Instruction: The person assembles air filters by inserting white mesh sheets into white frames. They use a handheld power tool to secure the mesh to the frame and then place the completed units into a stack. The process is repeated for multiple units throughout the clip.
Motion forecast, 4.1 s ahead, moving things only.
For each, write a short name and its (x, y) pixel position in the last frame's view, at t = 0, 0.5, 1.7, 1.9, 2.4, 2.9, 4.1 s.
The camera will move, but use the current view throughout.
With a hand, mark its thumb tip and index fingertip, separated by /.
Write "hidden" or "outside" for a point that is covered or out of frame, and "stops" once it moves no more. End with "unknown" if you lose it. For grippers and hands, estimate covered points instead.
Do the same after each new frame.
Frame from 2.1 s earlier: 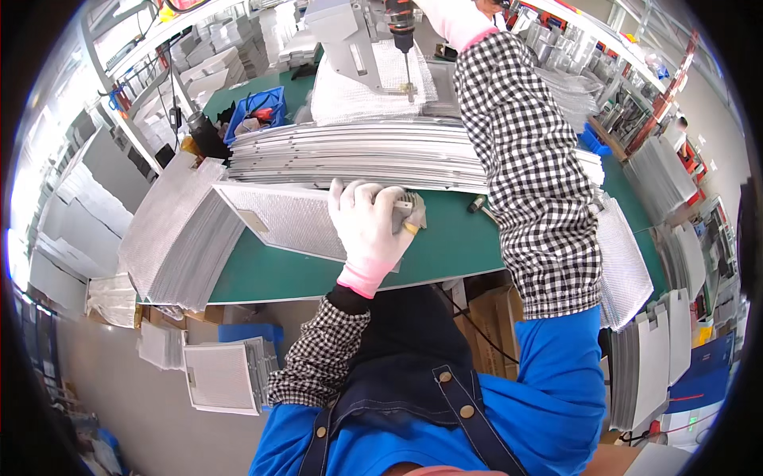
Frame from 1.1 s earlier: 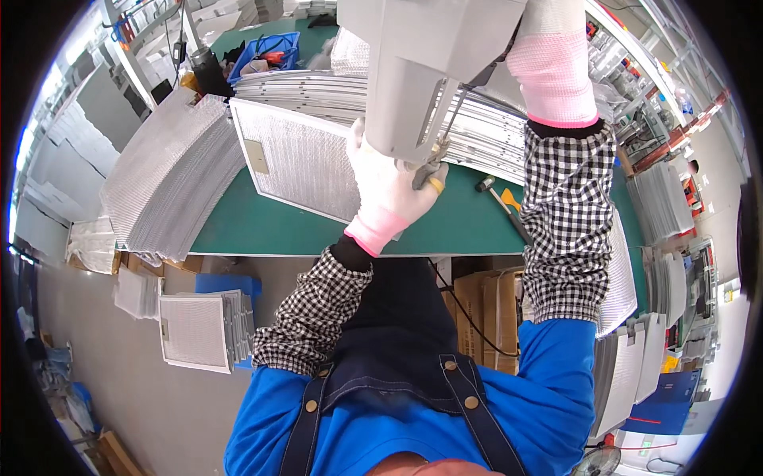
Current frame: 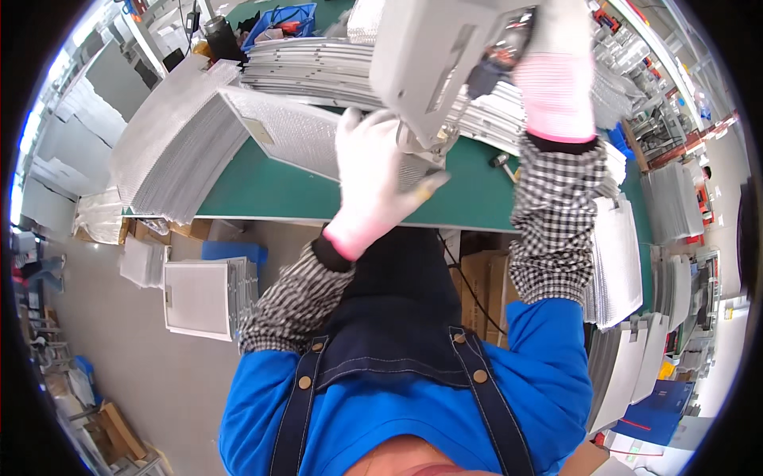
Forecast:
orange power screwdriver with grey feeder: (451, 57) hidden (416, 57) (422, 58) (487, 110) (428, 63) outside
framed mesh air filter: (316, 140) (297, 209) (404, 232) (408, 233) (407, 252) (402, 230) (132, 224)
left hand: (417, 166)/(391, 126) (202, 197)/(207, 188) (393, 200)/(384, 188) (395, 202)/(387, 189) (405, 229)/(414, 209) (346, 185)/(320, 144) (95, 288)/(94, 281)

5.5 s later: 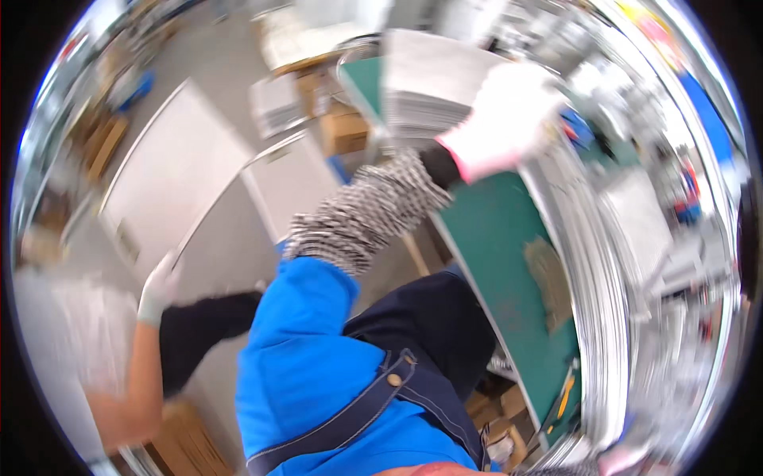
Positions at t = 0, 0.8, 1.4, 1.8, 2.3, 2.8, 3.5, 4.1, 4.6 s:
bunch of notched mesh sheets: (435, 69) (478, 82) (498, 18) (520, 289) (507, 327) (495, 324) (495, 326) stops
thin see-through mesh sheet: hidden (653, 409) (658, 404) (566, 364) (508, 337) hidden hidden hidden hidden
coarse silver mesh sheet: hidden hidden hidden hidden hidden hidden (677, 257) (504, 331) hidden
left hand: (557, 122)/(564, 107) (548, 94)/(553, 88) unknown
right hand: (650, 424)/(665, 418) (614, 461)/(619, 450) (612, 456)/(622, 448) (595, 420)/(603, 408) (526, 371)/(528, 360) (599, 351)/(602, 346) (675, 281)/(682, 270) (511, 377)/(522, 360) (506, 382)/(511, 367)

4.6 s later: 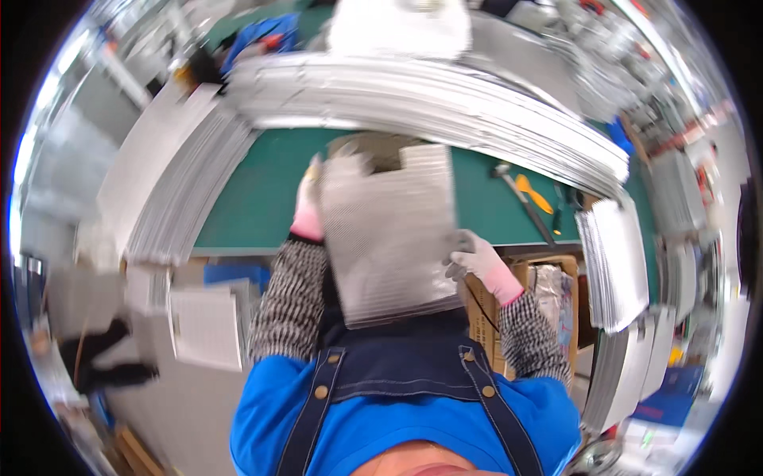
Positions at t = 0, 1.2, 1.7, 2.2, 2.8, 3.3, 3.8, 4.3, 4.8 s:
bunch of notched mesh sheets: (391, 236) (387, 225) (388, 228) (388, 225) (406, 209) (408, 223) stops
fine grey mesh sheet: hidden (521, 62) (523, 62) (554, 71) hidden hidden hidden (548, 92) (548, 92)
left hand: (317, 156)/(352, 149) (312, 159)/(338, 153) (307, 160)/(339, 154) (314, 152)/(345, 145) (320, 139)/(355, 130) (321, 152)/(365, 140) (336, 147)/(379, 143) (333, 155)/(367, 150) (324, 160)/(357, 150)
right hand: (455, 257)/(446, 239) (559, 90)/(558, 90) (563, 78)/(567, 80) (586, 112)/(605, 114) (474, 414)/(470, 396) (429, 439)/(433, 424) (463, 423)/(463, 413) (470, 426)/(468, 418) (482, 420)/(478, 415)

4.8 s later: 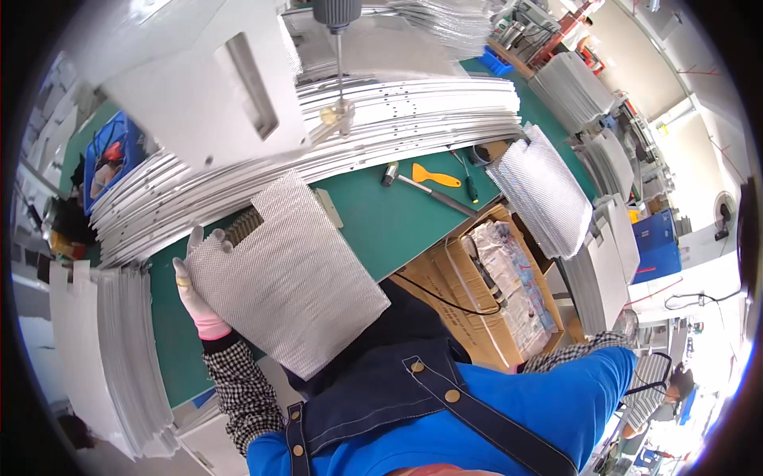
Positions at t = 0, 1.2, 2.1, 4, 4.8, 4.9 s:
bunch of notched mesh sheets: (290, 276) (285, 303) (302, 293) (287, 299) (281, 308) (279, 312)
fine grey mesh sheet: (381, 48) (366, 30) (302, 305) hidden hidden hidden
coarse see-through mesh sheet: hidden hidden hidden hidden (314, 247) (297, 250)
left hand: (174, 260)/(204, 226) (168, 264)/(206, 216) (175, 257)/(214, 221) (163, 259)/(205, 209) (158, 268)/(197, 229) (158, 272)/(200, 226)
right hand: (485, 399)/(479, 393) (435, 19)/(431, 17) (369, 258)/(352, 240) (565, 140)/(559, 119) (362, 204)/(354, 187) (368, 200)/(359, 186)

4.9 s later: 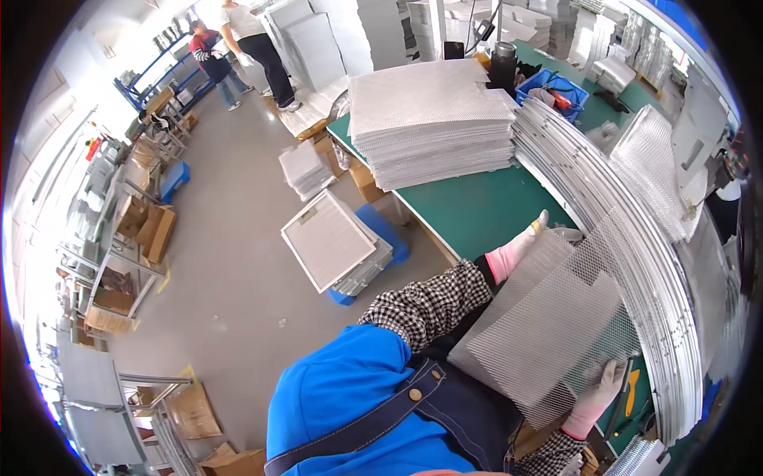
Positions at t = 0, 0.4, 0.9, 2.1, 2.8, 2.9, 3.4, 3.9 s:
coarse see-through mesh sheet: (566, 319) (574, 318) (575, 321) (572, 327) (566, 324) (567, 325) (529, 291) (434, 132)
left hand: (547, 210)/(578, 237) (551, 211)/(577, 238) (554, 207)/(571, 231) (555, 202)/(583, 236) (551, 207)/(565, 231) (550, 206)/(567, 232) (534, 217)/(554, 237) (516, 218)/(542, 218)
right hand: (614, 362)/(617, 351) (617, 363)/(622, 350) (612, 360)/(619, 345) (616, 357)/(619, 343) (610, 359)/(611, 347) (608, 357)/(609, 345) (613, 298)/(604, 286) (535, 92)/(525, 85)

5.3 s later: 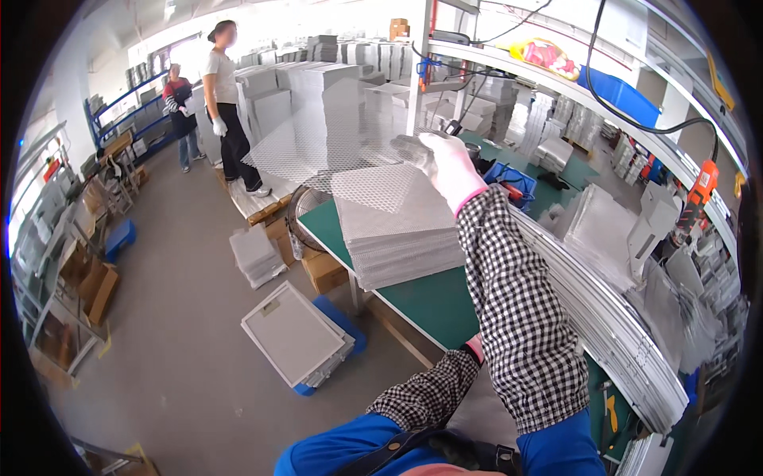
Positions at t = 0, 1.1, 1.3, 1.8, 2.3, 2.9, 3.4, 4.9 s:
bunch of notched mesh sheets: (483, 414) (511, 388) (504, 391) (514, 391) (514, 391) (521, 371) (520, 373) (518, 385)
coarse see-through mesh sheet: (346, 145) (545, 402) (516, 388) (516, 394) hidden hidden hidden hidden
left hand: (496, 298)/(516, 304) (501, 295)/(518, 306) (490, 292)/(513, 312) (501, 293)/(529, 310) (501, 294)/(528, 309) (496, 287)/(522, 295) (480, 286)/(505, 294) (497, 299)/(519, 315)
right hand: (420, 132)/(416, 132) (588, 411)/(593, 400) (565, 398)/(563, 391) (557, 396)/(559, 386) (554, 395)/(559, 386) (533, 405)/(564, 384) (528, 427)/(554, 396) (562, 416)/(566, 403)

